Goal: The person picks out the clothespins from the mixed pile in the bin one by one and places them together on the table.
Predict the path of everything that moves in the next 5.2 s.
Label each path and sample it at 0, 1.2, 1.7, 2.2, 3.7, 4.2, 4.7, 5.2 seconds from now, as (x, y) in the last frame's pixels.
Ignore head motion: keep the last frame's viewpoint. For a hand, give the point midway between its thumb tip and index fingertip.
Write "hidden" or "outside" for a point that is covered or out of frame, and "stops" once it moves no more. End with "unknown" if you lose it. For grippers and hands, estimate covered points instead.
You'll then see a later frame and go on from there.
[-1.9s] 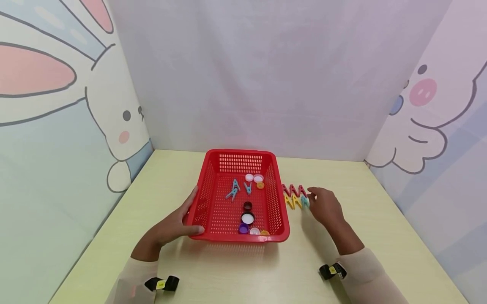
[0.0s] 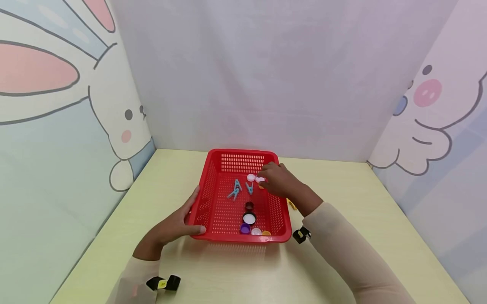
light blue clothespin: (250, 187) (250, 187) (250, 190) (247, 186) (247, 185) (253, 180) (274, 176) (291, 187)
right hand: (258, 185) (260, 201) (258, 202) (256, 200) (252, 192) (257, 190) (275, 186) (293, 195)

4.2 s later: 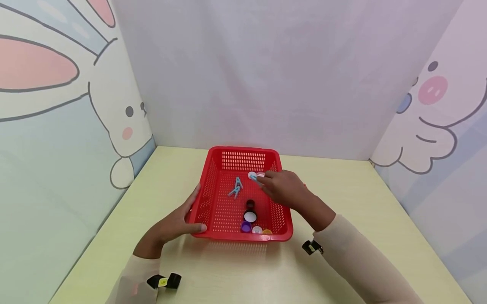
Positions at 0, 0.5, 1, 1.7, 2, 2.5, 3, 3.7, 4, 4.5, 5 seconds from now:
light blue clothespin: (254, 178) (275, 175) (293, 185) (295, 199) (296, 208) (296, 213) stops
right hand: (258, 189) (277, 184) (294, 193) (296, 211) (294, 217) (294, 222) (293, 226) (295, 225) (296, 224) (298, 221) (303, 209)

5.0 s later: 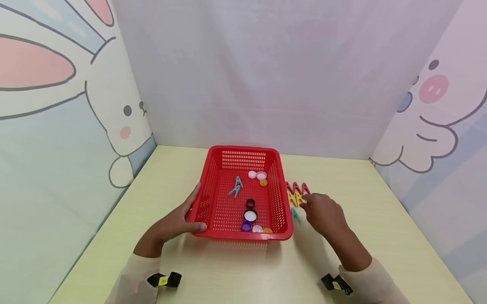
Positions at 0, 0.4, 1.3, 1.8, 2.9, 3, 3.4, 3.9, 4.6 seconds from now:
right hand: (302, 208) (298, 200) (266, 195) (259, 185) (243, 178) (242, 180) (245, 186) (244, 190) (244, 190)

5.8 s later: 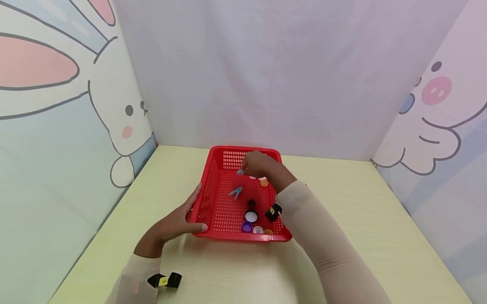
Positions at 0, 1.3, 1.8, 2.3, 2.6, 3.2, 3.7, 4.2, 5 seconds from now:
light blue clothespin: (240, 172) (270, 166) (287, 180) (297, 193) (301, 199) (304, 208) (304, 211) (303, 213) (303, 215)
right hand: (241, 176) (271, 172) (288, 187) (297, 203) (301, 206) (303, 214) (304, 219) (303, 221) (306, 224)

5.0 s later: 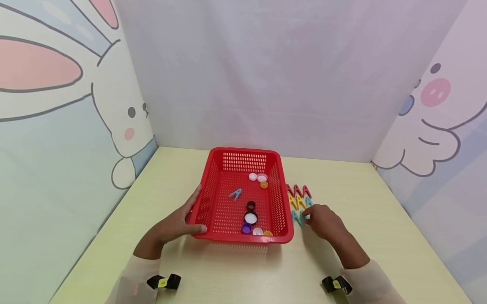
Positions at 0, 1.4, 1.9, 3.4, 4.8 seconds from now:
right hand: (305, 225) (309, 210) (299, 200) (246, 169) (232, 204)

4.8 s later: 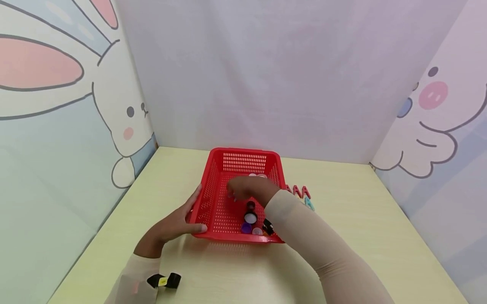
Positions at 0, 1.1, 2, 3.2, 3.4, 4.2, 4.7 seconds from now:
light blue clothespin: (233, 195) hidden (232, 180) (257, 167) (265, 171) (296, 187) (308, 200)
right hand: (232, 203) (233, 201) (231, 185) (257, 179) (265, 180) (297, 194) (309, 207)

